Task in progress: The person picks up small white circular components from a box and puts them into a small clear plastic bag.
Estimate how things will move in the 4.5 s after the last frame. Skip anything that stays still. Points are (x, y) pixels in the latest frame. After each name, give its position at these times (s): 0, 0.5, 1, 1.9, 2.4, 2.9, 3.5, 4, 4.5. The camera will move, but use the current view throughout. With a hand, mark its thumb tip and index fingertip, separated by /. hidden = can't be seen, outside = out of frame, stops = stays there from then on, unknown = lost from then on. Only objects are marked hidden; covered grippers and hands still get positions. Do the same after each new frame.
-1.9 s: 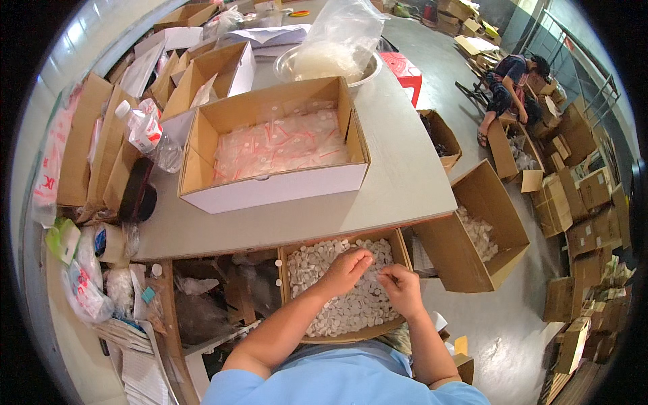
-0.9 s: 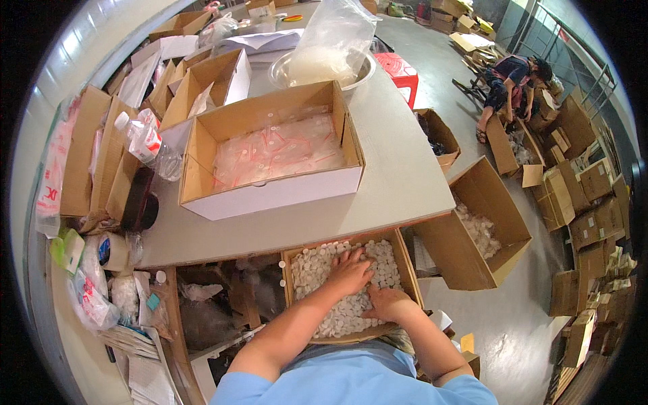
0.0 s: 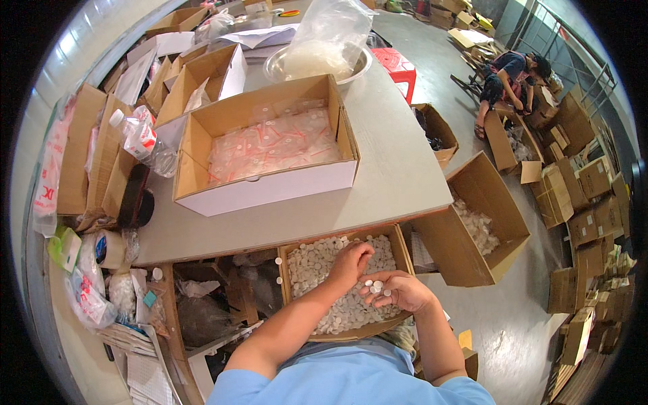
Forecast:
small clear plastic bag: (369, 255) (360, 256) (359, 252) (365, 274) (372, 274) (370, 279) (370, 281) (370, 281) (367, 274)
handful of white discs: (376, 288) (370, 285) (373, 286) (383, 276) (394, 268) (386, 265) (370, 274) hidden hidden
left hand: (368, 255)/(371, 250) (364, 253)/(363, 251) (364, 250)/(359, 251) (370, 262)/(367, 265) (372, 269)/(368, 269) (380, 288)/(375, 279) (379, 289)/(382, 274) stops
right hand: (381, 286)/(363, 281) (373, 286)/(362, 278) (370, 288)/(368, 285) (372, 281)/(372, 281) (416, 244)/(391, 255) (401, 251)/(379, 261) (408, 273)/(361, 270) (400, 277)/(360, 253) (377, 284)/(370, 258)

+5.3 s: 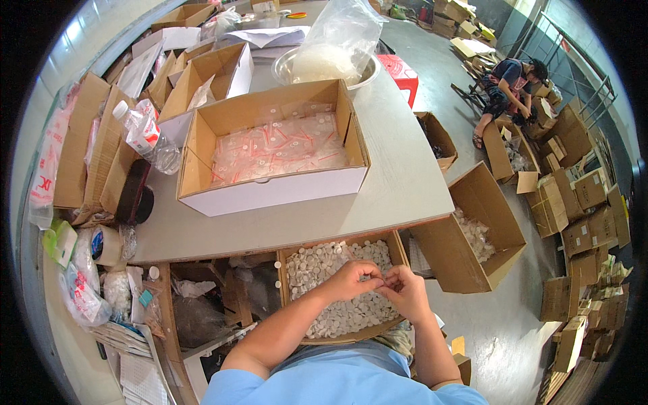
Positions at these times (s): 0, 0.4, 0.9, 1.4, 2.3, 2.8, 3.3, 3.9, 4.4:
small clear plastic bag: (379, 282) (375, 291) (495, 228) hidden hidden hidden hidden hidden hidden
small clear plastic bag: hidden hidden hidden hidden (354, 258) (358, 265) (359, 266) (371, 275) (369, 284)
handful of white discs: hidden (374, 294) (495, 228) hidden hidden hidden hidden hidden hidden
handful of white discs: hidden hidden hidden hidden (380, 298) (378, 296) (385, 294) (393, 284) (371, 282)
left hand: (379, 284)/(378, 282) (380, 282)/(377, 283) (349, 269)/(351, 249) (350, 260)/(349, 258) (353, 251)/(352, 249) (361, 256)/(357, 257) (361, 257)/(359, 257) (373, 281)/(364, 276) (378, 297)/(379, 285)
right hand: (380, 285)/(385, 280) (384, 288)/(385, 286) (446, 250)/(450, 242) (360, 316)/(354, 302) (379, 287)/(363, 278) (377, 288)/(364, 284) (380, 284)/(367, 280) (399, 261)/(383, 269) (400, 270)/(373, 277)

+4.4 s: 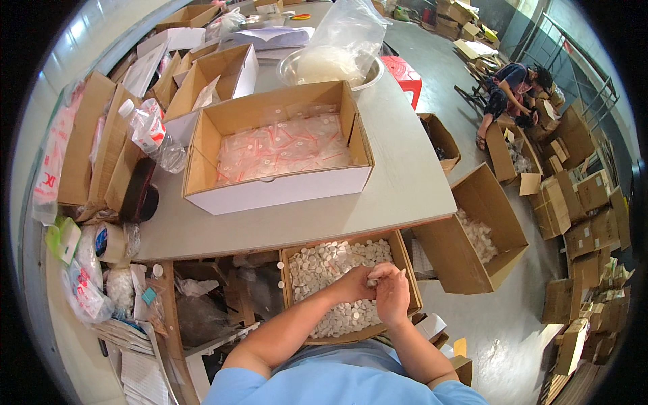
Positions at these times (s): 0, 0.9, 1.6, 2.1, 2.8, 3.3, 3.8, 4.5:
small clear plastic bag: (372, 283) (375, 296) (406, 273) hidden hidden hidden hidden hidden
small clear plastic bag: hidden hidden hidden hidden (355, 263) (357, 262) (364, 264) (372, 274)
handful of white discs: (374, 281) (374, 299) (405, 274) hidden hidden hidden hidden hidden
handful of white discs: hidden hidden hidden hidden (373, 295) (381, 293) (387, 285) (397, 274)
left hand: (381, 297)/(381, 285) (382, 282)/(380, 283) (358, 250)/(356, 253) (355, 267)/(353, 264) (357, 255)/(354, 251) (356, 252)/(354, 254) (368, 259)/(365, 258) (371, 273)/(362, 269)
right hand: (402, 270)/(375, 277) (380, 287)/(385, 286) (417, 267)/(421, 275) (402, 275)/(402, 264) (372, 281)/(367, 288) (382, 282)/(366, 283) (393, 270)/(375, 274) (410, 257)/(391, 261)

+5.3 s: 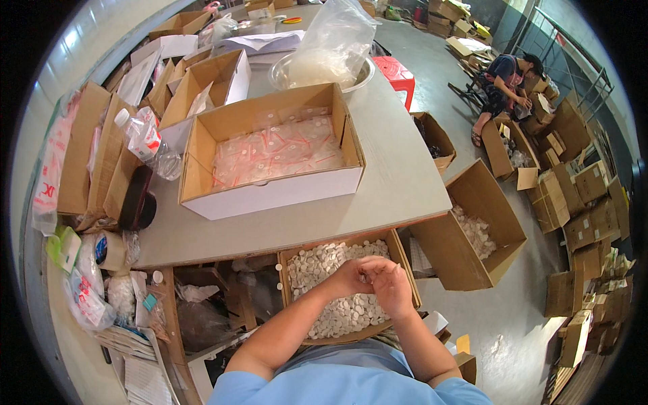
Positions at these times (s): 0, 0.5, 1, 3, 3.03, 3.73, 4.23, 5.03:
small white disc: (279, 287) (279, 287) (279, 287) (279, 287) (279, 287) (280, 282) (302, 297) (308, 303)
small white disc: hidden hidden hidden (381, 271) (378, 270) (342, 270) (334, 279) (345, 269)
small clear plastic bag: (366, 278) (365, 281) (375, 272) (375, 281) (373, 282) (266, 288) (273, 296) hidden
left hand: (380, 289)/(384, 272) (361, 253)/(375, 282) (374, 279)/(375, 277) (376, 281)/(374, 271) (376, 283)/(375, 275) (286, 281)/(273, 286) (295, 294)/(280, 295) (303, 297)/(296, 296)
right hand: (391, 265)/(363, 270) (370, 279)/(370, 278) (384, 276)/(381, 273) (384, 273)/(384, 273) (381, 272)/(381, 272) (347, 273)/(347, 273) (340, 281)/(340, 280) (350, 274)/(351, 273)

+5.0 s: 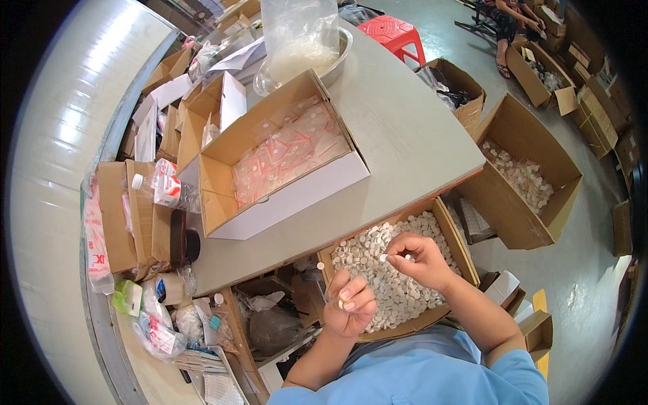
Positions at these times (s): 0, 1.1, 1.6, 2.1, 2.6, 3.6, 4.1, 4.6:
small white disc: (341, 304) (321, 280) stops
small white disc: (320, 265) (320, 265) (323, 271) (368, 314) (355, 307) (323, 267) (314, 270) (314, 270)
small white disc: (384, 257) (386, 256) (386, 259) (387, 258) (386, 261) (403, 241) (396, 174) (396, 174)
small clear plastic bag: hidden (305, 282) (310, 287) hidden hidden (308, 280) (388, 255) (396, 264)
left hand: (333, 299)/(331, 297) (322, 271)/(310, 282) (324, 272)/(311, 285) (354, 326)/(345, 335) (353, 305)/(334, 324) (326, 266)/(313, 280) (407, 252)/(396, 258) (387, 233)/(402, 253)
right hand: (390, 261)/(391, 260) (391, 260)/(391, 260) (391, 262)/(392, 260) (391, 260)/(392, 260) (391, 264)/(390, 263) (408, 242)/(410, 242) (419, 190)/(424, 187) (430, 258)/(429, 254)

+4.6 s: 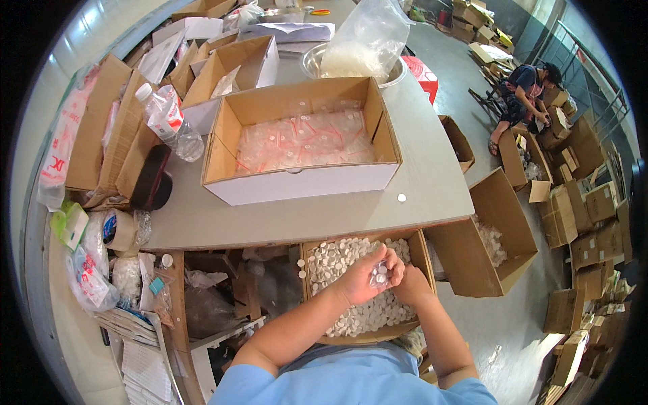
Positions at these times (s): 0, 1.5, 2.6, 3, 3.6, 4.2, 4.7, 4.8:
small clear plastic bag: (380, 274) (380, 272) (482, 252) hidden hidden hidden hidden hidden
handful of white discs: (380, 275) (378, 275) (482, 252) hidden hidden hidden hidden hidden
left hand: (380, 245)/(387, 267) (387, 262)/(385, 262) (385, 278)/(381, 264) (367, 251)/(366, 249) (373, 248)/(373, 244) (376, 243)/(376, 239) (381, 249)/(374, 253) (384, 250)/(376, 255)
right hand: (393, 281)/(392, 278) (388, 270)/(390, 266) (496, 242)/(492, 246) (382, 281)/(379, 269) (389, 274)/(379, 272) (396, 270)/(383, 270) (392, 268)/(385, 267) (394, 264)/(387, 262)

